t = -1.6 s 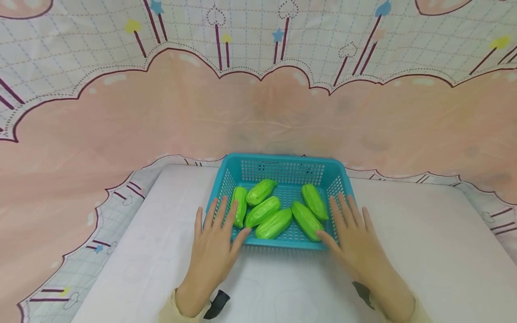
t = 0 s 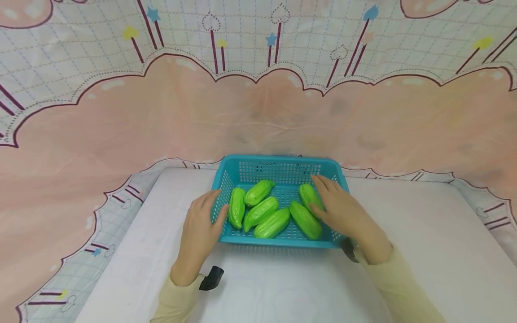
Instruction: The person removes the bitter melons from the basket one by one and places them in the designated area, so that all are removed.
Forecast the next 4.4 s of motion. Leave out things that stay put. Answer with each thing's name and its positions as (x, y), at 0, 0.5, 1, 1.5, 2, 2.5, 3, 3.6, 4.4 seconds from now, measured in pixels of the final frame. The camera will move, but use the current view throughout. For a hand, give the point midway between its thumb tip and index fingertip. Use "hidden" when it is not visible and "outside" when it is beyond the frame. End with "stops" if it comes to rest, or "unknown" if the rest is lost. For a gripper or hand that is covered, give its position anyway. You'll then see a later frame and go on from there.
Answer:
green bitter melon: (311, 201) (311, 201) (311, 201) (311, 201) (311, 201) (313, 200) (313, 199) (315, 197) (318, 192)
left hand: (219, 199) (214, 195) (212, 192) (208, 192) stops

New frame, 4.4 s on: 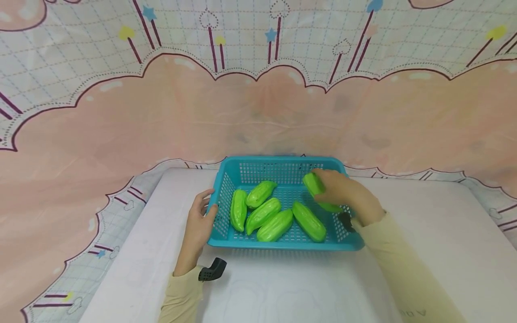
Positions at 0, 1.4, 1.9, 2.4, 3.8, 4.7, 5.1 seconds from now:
green bitter melon: (322, 193) (348, 186) (359, 187) (366, 189) (374, 198) stops
right hand: (309, 183) (334, 178) (344, 179) (352, 179) (363, 188) stops

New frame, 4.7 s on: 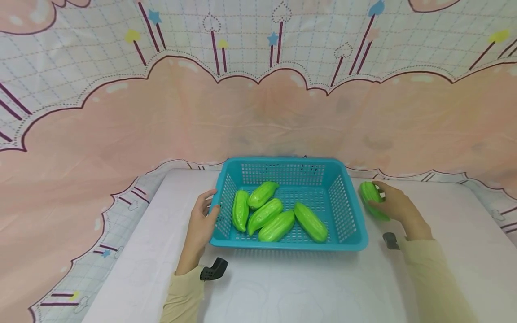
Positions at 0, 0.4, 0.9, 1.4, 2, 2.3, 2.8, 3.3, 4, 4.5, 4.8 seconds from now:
right hand: (365, 192) (365, 193) (366, 191) (366, 189) (360, 183) (352, 181) (344, 178) (331, 180) (313, 186) (303, 195) (299, 200)

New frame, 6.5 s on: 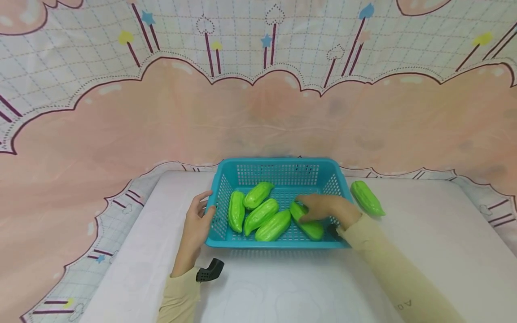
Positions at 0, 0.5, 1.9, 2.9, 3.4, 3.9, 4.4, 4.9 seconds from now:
green bitter melon: (307, 221) (309, 218) (326, 210) (334, 203) (342, 200) (349, 199) (360, 198) (366, 199)
right hand: (291, 210) (293, 208) (310, 201) (318, 194) (327, 191) (334, 188) (343, 186) (350, 188)

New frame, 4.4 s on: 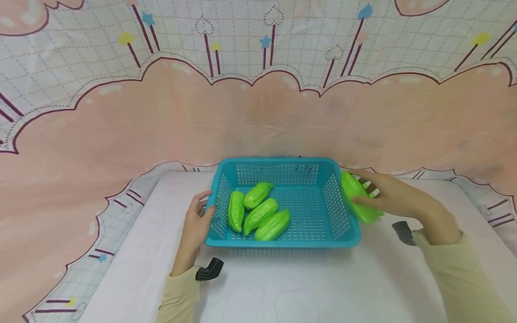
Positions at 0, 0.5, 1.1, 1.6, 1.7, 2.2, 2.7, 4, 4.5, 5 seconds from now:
green bitter melon: (359, 197) (365, 198) (374, 200) (381, 198) (381, 197) (384, 195) (388, 194) (384, 198) stops
right hand: (342, 186) (349, 187) (360, 189) (366, 187) (367, 186) (371, 184) (376, 184) (375, 187) stops

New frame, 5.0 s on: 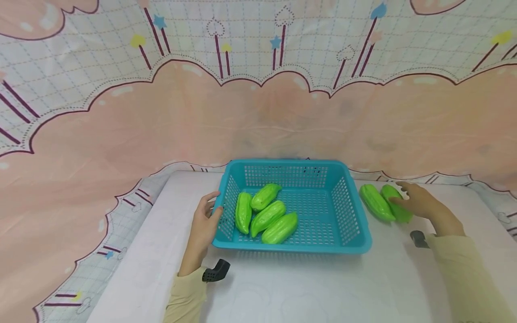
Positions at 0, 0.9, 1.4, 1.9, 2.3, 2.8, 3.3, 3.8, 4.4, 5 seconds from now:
right hand: (388, 191) (367, 177) (349, 171) (332, 169) (318, 169) (300, 172) (289, 177) (278, 180) (266, 186) (259, 192)

